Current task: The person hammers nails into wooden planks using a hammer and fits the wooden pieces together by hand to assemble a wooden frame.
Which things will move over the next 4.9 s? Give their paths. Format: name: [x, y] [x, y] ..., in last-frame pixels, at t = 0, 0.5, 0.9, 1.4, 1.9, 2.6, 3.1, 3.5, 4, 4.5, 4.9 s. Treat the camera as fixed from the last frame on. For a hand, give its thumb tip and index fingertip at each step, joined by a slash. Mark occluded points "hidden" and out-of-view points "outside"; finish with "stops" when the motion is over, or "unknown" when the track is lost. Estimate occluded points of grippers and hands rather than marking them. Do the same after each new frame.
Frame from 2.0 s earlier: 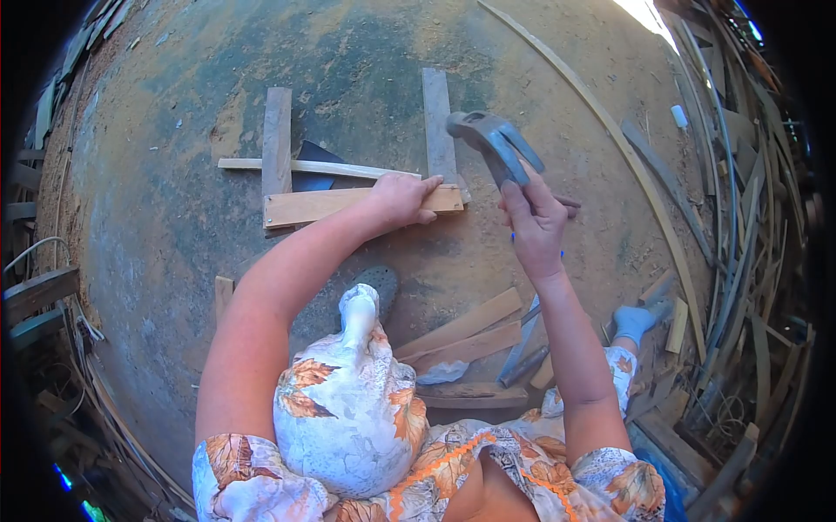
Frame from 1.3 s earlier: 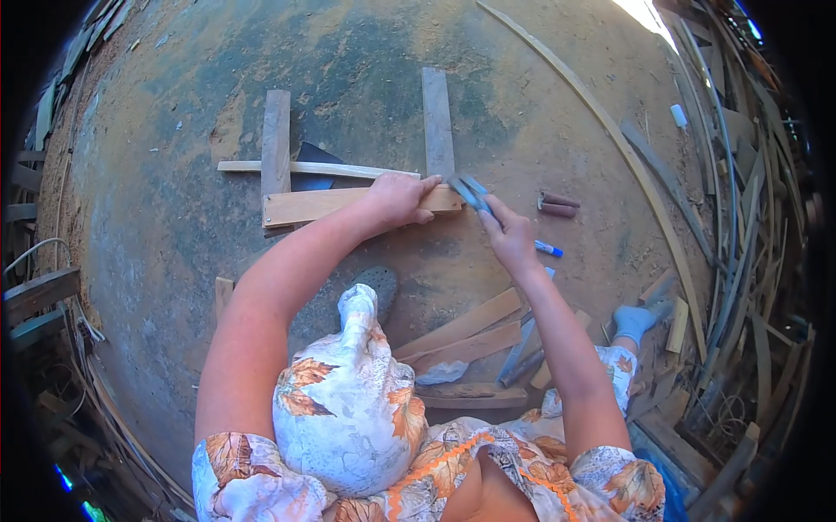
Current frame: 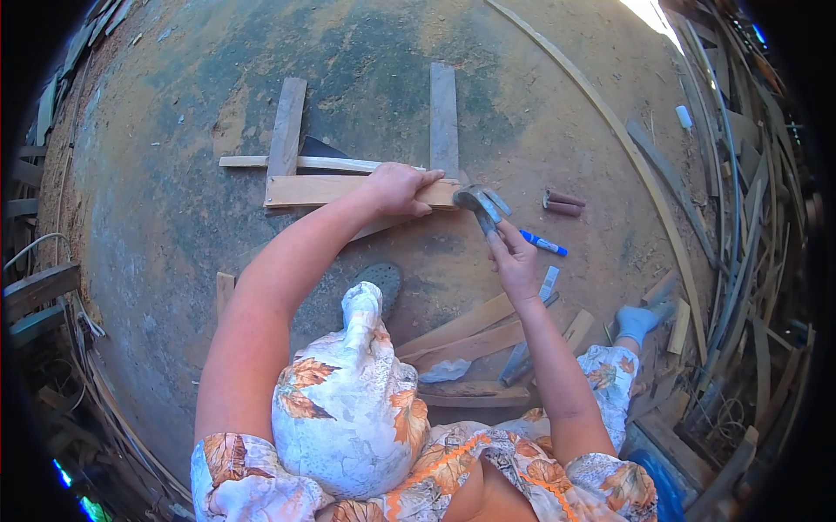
metal claw hammer: [487, 219] [490, 219] [514, 225] [515, 234] [525, 226] [514, 281] [488, 278] [488, 278] [488, 278] [507, 284] [524, 238]
U-shaped wooden frame: [357, 191] [357, 188] [359, 189] [360, 191] [360, 193] [360, 193] [365, 193] [364, 194] [372, 203] stops
left hand: [425, 211]/[440, 170] [423, 210]/[440, 171] [423, 210]/[441, 169] [424, 209]/[440, 169] [424, 209]/[438, 170] [420, 208]/[436, 168] [408, 179]/[394, 147] [414, 194]/[390, 183] [420, 196]/[391, 194] [435, 188]/[409, 189] [439, 189]/[408, 192]
right hand: [489, 235]/[492, 219] [491, 238]/[493, 217] [508, 251]/[516, 226] [509, 257]/[519, 230] [515, 254]/[522, 223] [515, 288]/[521, 275] [474, 220]/[481, 200] [449, 198]/[456, 182] [460, 201]/[468, 185] [506, 294]/[513, 277] [513, 254]/[512, 252]

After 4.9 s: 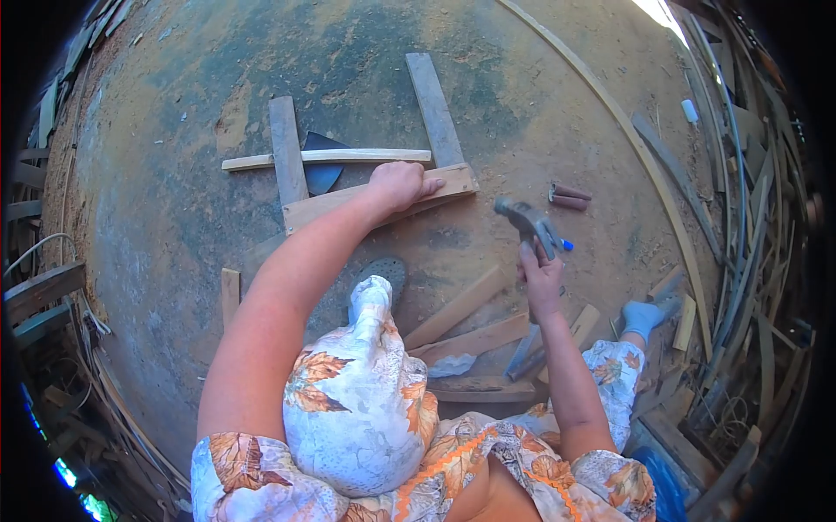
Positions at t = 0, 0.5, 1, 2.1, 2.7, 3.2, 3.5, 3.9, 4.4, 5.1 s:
metal claw hammer: [529, 232] [518, 199] [543, 201] [490, 198] [525, 323] [535, 413] stops
U-shaped wooden frame: [379, 197] [380, 198] hidden [378, 198] [375, 197] [463, 41] [412, 490] [467, 386] [458, 435] [458, 459]
right hand: [518, 248]/[517, 246] [509, 213]/[501, 210] [528, 215]/[519, 212] [488, 209]/[484, 213] [517, 332]/[528, 324] [536, 387]/[548, 371] [527, 394]/[537, 378] [485, 437]/[510, 398] [408, 505]/[450, 473] [427, 520]/[455, 493]

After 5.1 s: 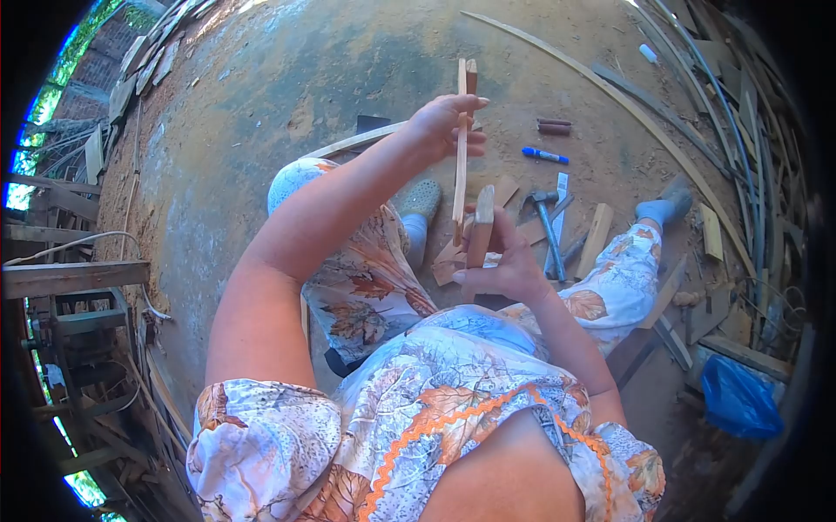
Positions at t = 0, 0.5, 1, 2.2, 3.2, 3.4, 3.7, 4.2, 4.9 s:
U-shaped wooden frame: [461, 167] [478, 126] [478, 119] [471, 132] [474, 125] [484, 119] [520, 128] [527, 127] [529, 119]
left hand: [482, 100]/[475, 114] [486, 87]/[482, 100] [472, 69]/[467, 68] [481, 79]/[488, 87] [493, 69]/[493, 94] [512, 64]/[508, 90] [557, 82]/[546, 105] [555, 76]/[548, 102] [550, 68]/[545, 89]
right hand: [459, 276]/[470, 204] [491, 221]/[485, 151] [504, 192]/[489, 151] [491, 195]/[481, 156] [509, 190]/[494, 150] [515, 175]/[517, 129] [527, 166]/[553, 136] [532, 172]/[555, 143] [530, 148]/[574, 132]

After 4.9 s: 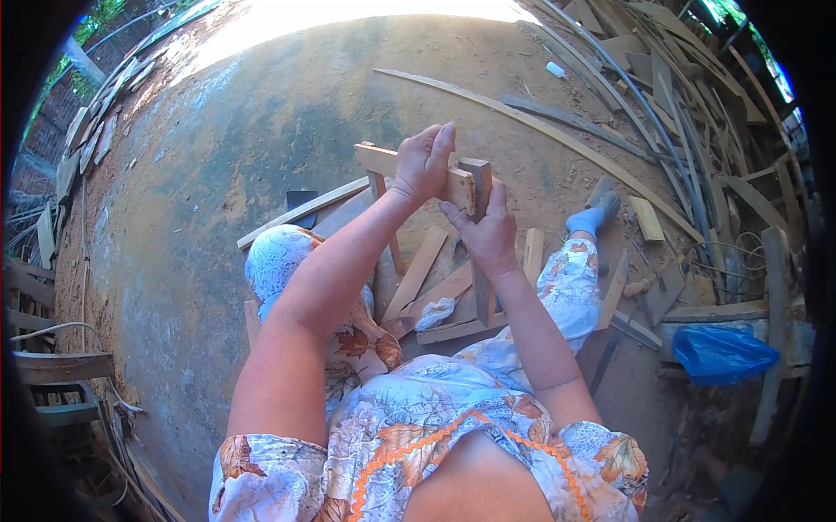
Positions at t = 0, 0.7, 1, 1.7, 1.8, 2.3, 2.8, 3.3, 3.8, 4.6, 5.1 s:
U-shaped wooden frame: [438, 179] [432, 174] [430, 174] [428, 174] [426, 165] [431, 150] [432, 150] [428, 150] [427, 152] [422, 162] [429, 177]
left hand: [450, 127]/[449, 146] [445, 124]/[444, 149] [446, 125]/[445, 146] [466, 156]/[451, 163] [462, 136]/[447, 150] [423, 101]/[433, 134] [434, 109]/[427, 134] [430, 109]/[417, 135] [419, 108]/[413, 141] [427, 117]/[420, 142] [449, 135]/[438, 117]
right hand: [443, 206]/[481, 180] [439, 203]/[479, 178] [443, 208]/[477, 178] [449, 204]/[479, 184] [449, 190]/[481, 170] [440, 177]/[473, 154] [447, 175]/[470, 152] [443, 171]/[471, 150] [438, 175]/[469, 153] [427, 184]/[462, 162] [443, 190]/[462, 176]

